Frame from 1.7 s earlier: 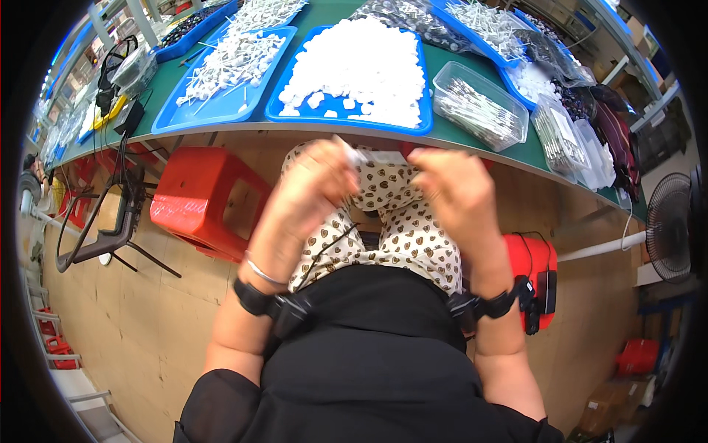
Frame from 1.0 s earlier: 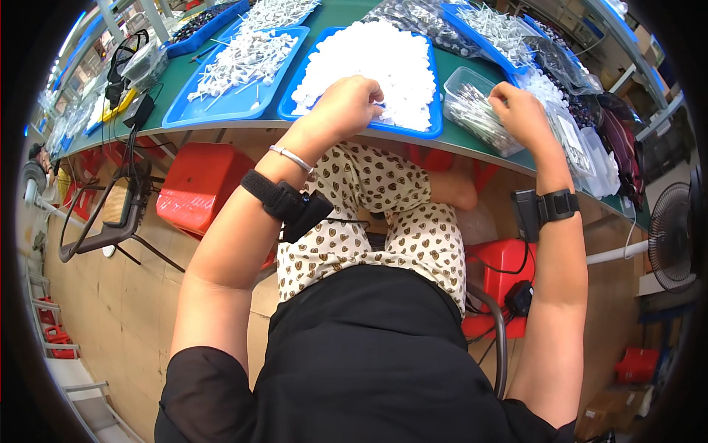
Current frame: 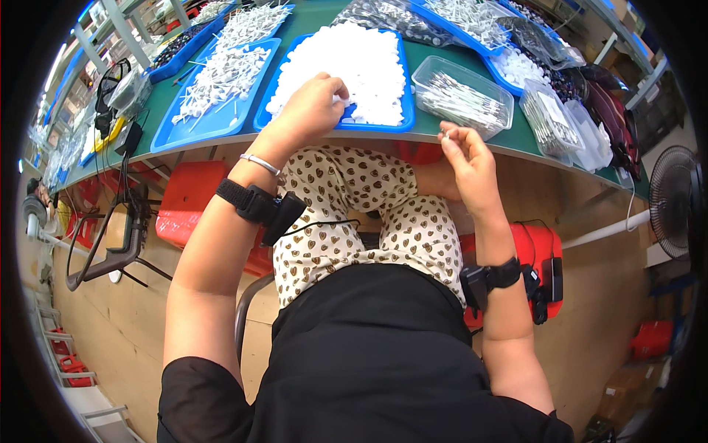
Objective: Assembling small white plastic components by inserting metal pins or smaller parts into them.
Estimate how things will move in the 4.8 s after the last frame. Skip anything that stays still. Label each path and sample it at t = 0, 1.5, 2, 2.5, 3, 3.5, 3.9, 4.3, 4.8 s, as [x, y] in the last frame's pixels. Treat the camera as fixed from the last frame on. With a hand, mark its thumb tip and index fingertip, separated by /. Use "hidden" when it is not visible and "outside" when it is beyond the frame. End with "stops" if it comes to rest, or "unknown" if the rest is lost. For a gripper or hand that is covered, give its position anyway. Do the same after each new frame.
white pin with metal tip: [444, 135] [468, 124] [467, 126] [464, 122] [412, 161] [386, 196] [405, 209] [412, 197] [414, 198]
small white plastic cap: hidden hidden hidden hidden [390, 164] [364, 204] [376, 200] hidden hidden
left hand: [345, 102]/[344, 97] [396, 58]/[396, 58] [397, 68]/[400, 61] [388, 44]/[380, 37] [387, 168]/[392, 157] [368, 201]/[375, 193] [371, 201]/[378, 200] [380, 209]/[380, 197] [378, 210]/[379, 201]
right hand: [446, 140]/[445, 138] [469, 130]/[473, 125] [467, 133]/[472, 128] [463, 128]/[468, 123] [422, 165]/[414, 160] [395, 202]/[395, 194] [389, 213]/[387, 200] [402, 203]/[396, 193] [403, 203]/[397, 196]

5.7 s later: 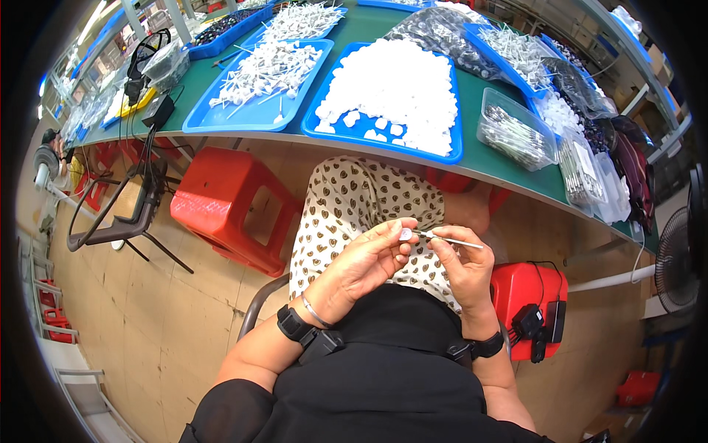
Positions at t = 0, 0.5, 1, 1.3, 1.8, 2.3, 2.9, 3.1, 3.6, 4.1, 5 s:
white pin with metal tip: [451, 240] [451, 239] [448, 242] [445, 243] [439, 249] [436, 250] [436, 249] [437, 245] [434, 244] [416, 237] [407, 239]
small white plastic cap: [405, 235] [408, 237] [410, 237] [409, 235] [409, 235] [409, 235] [410, 235] [410, 237] [409, 236] [389, 228] [393, 234]
left hand: [397, 224]/[412, 223] [401, 229]/[415, 228] [401, 229]/[414, 228] [399, 228]/[412, 226] [401, 230]/[411, 226] [401, 231]/[410, 227] [400, 231]/[409, 225] [401, 232]/[412, 228] [400, 233]/[409, 229] [386, 226]/[392, 218] [390, 233]/[403, 234]
right hand: [436, 243]/[437, 232] [435, 244]/[435, 233] [432, 245]/[433, 235] [429, 245]/[432, 236] [428, 246]/[428, 239] [426, 246]/[426, 241] [426, 246]/[427, 239] [425, 246]/[426, 239] [423, 245]/[424, 238] [417, 247]/[422, 233] [411, 245]/[419, 251]

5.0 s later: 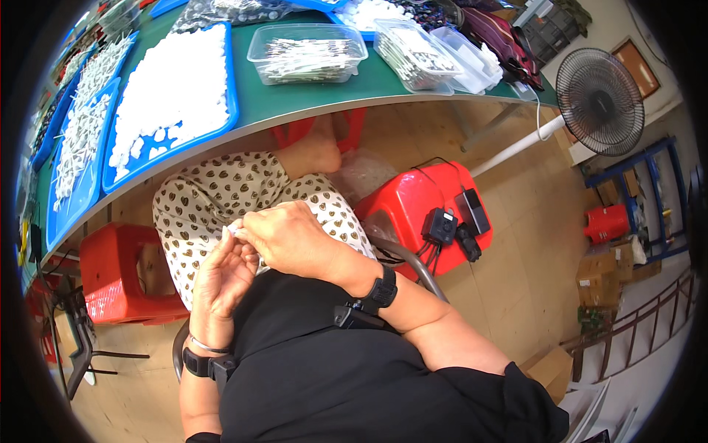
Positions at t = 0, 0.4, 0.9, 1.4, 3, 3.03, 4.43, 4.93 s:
white pin with metal tip: [236, 231] [249, 228] [254, 231] [251, 223] hidden hidden hidden hidden
small white plastic cap: [229, 230] [245, 224] [252, 230] [240, 224] hidden hidden hidden hidden
white pin with metal tip: hidden hidden hidden hidden hidden hidden [225, 184] [245, 220]
small white plastic cap: hidden hidden hidden hidden hidden hidden [213, 213] [230, 223]
left hand: [224, 232]/[240, 224] [236, 229]/[253, 219] [238, 228]/[254, 220] [225, 223]/[243, 213] [153, 116]/[150, 108] [165, 119]/[162, 110] [221, 215]/[224, 195] [229, 226]/[234, 213]
right hand: [242, 235]/[256, 235] [254, 232]/[265, 232] [257, 233]/[269, 232] [255, 228]/[258, 225] [309, 39]/[309, 36] [310, 39]/[309, 36] [243, 186]/[236, 178] [250, 231]/[248, 222]

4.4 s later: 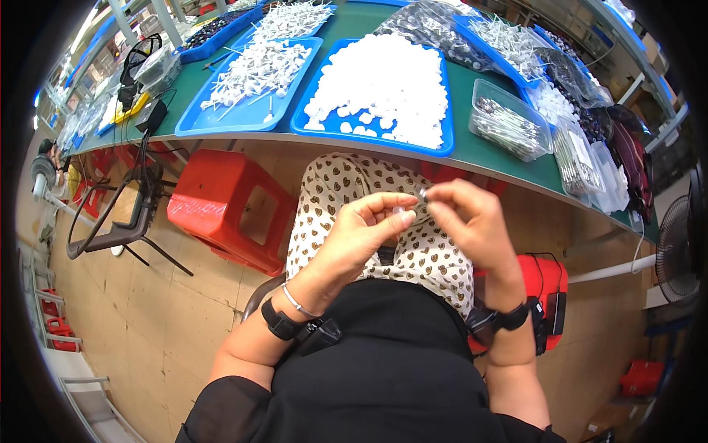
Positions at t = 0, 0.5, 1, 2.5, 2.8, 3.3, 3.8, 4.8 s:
white pin with metal tip: [423, 195] [415, 230] [431, 228] [444, 234] [446, 232] [441, 238] [436, 241] [431, 247]
small white plastic cap: [398, 210] [405, 226] hidden [408, 230] [398, 233] [396, 230] [400, 231] [400, 234]
left hand: [409, 218]/[412, 202] [406, 229]/[410, 220] [398, 222]/[404, 217] [400, 228]/[411, 229] [391, 221]/[407, 222] [385, 214]/[405, 226] [389, 220]/[413, 226] [392, 222]/[409, 234]
right hand: [437, 205]/[434, 196] [417, 241]/[415, 233] [417, 233]/[413, 217] [428, 235]/[428, 227] [430, 234]/[430, 226] [425, 240]/[426, 231] [420, 243]/[423, 237] [417, 244]/[420, 238]

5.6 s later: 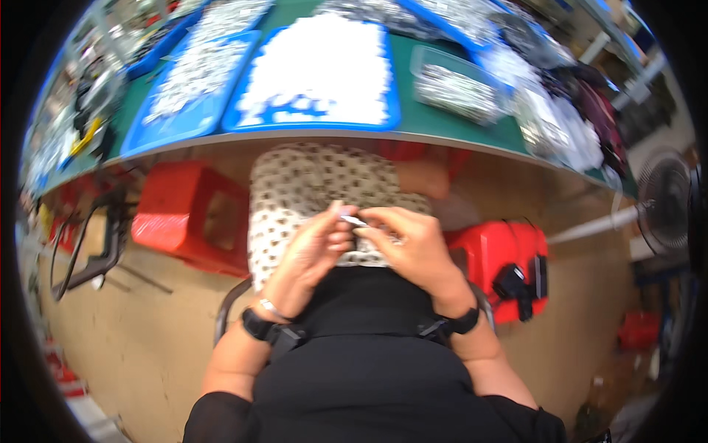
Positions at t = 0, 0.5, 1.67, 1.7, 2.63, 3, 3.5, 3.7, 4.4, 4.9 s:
white pin with metal tip: hidden hidden hidden hidden hidden hidden hidden hidden [438, 91] [367, 210]
left hand: [334, 204]/[353, 212] [333, 215]/[348, 215] [343, 213]/[352, 217] [344, 213]/[352, 219] [341, 203]/[345, 216] [163, 81]/[172, 83] [326, 101]/[326, 91] [329, 100]/[328, 93] [317, 111]/[322, 102] [361, 213]/[364, 203]
right hand: [366, 232]/[368, 214] [366, 230]/[371, 230] [368, 228]/[372, 228] [367, 228]/[372, 228] [364, 226]/[372, 224] [452, 100]/[453, 89] [444, 70]/[441, 65] [442, 70]/[440, 66] [438, 99]/[433, 89] [377, 217]/[372, 207]

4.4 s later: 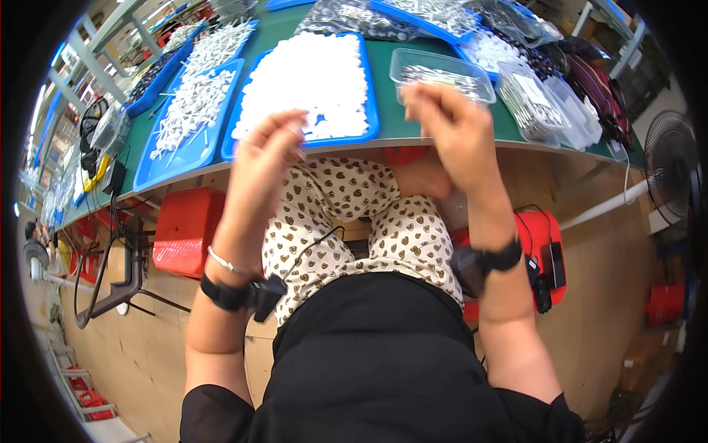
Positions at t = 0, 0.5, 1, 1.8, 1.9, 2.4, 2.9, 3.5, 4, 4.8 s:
white pin with metal tip: [412, 93] [362, 219] [388, 210] [378, 211] [379, 210] [379, 210] [389, 218] [395, 211] stops
left hand: [300, 131]/[305, 122] [355, 222]/[359, 213] [360, 226]/[364, 212] [340, 216]/[347, 204] [337, 213]/[346, 203] [343, 216]/[351, 206] [350, 219]/[359, 213] [353, 224]/[358, 213] [350, 223]/[356, 219] [338, 221]/[355, 214]
right hand: [412, 101]/[407, 91] [371, 225]/[366, 215] [380, 213]/[375, 209] [365, 220]/[361, 211] [366, 220]/[363, 210] [362, 217]/[360, 209] [371, 224]/[367, 215] [382, 214]/[378, 207] [381, 217]/[378, 212] [380, 218]/[378, 213]

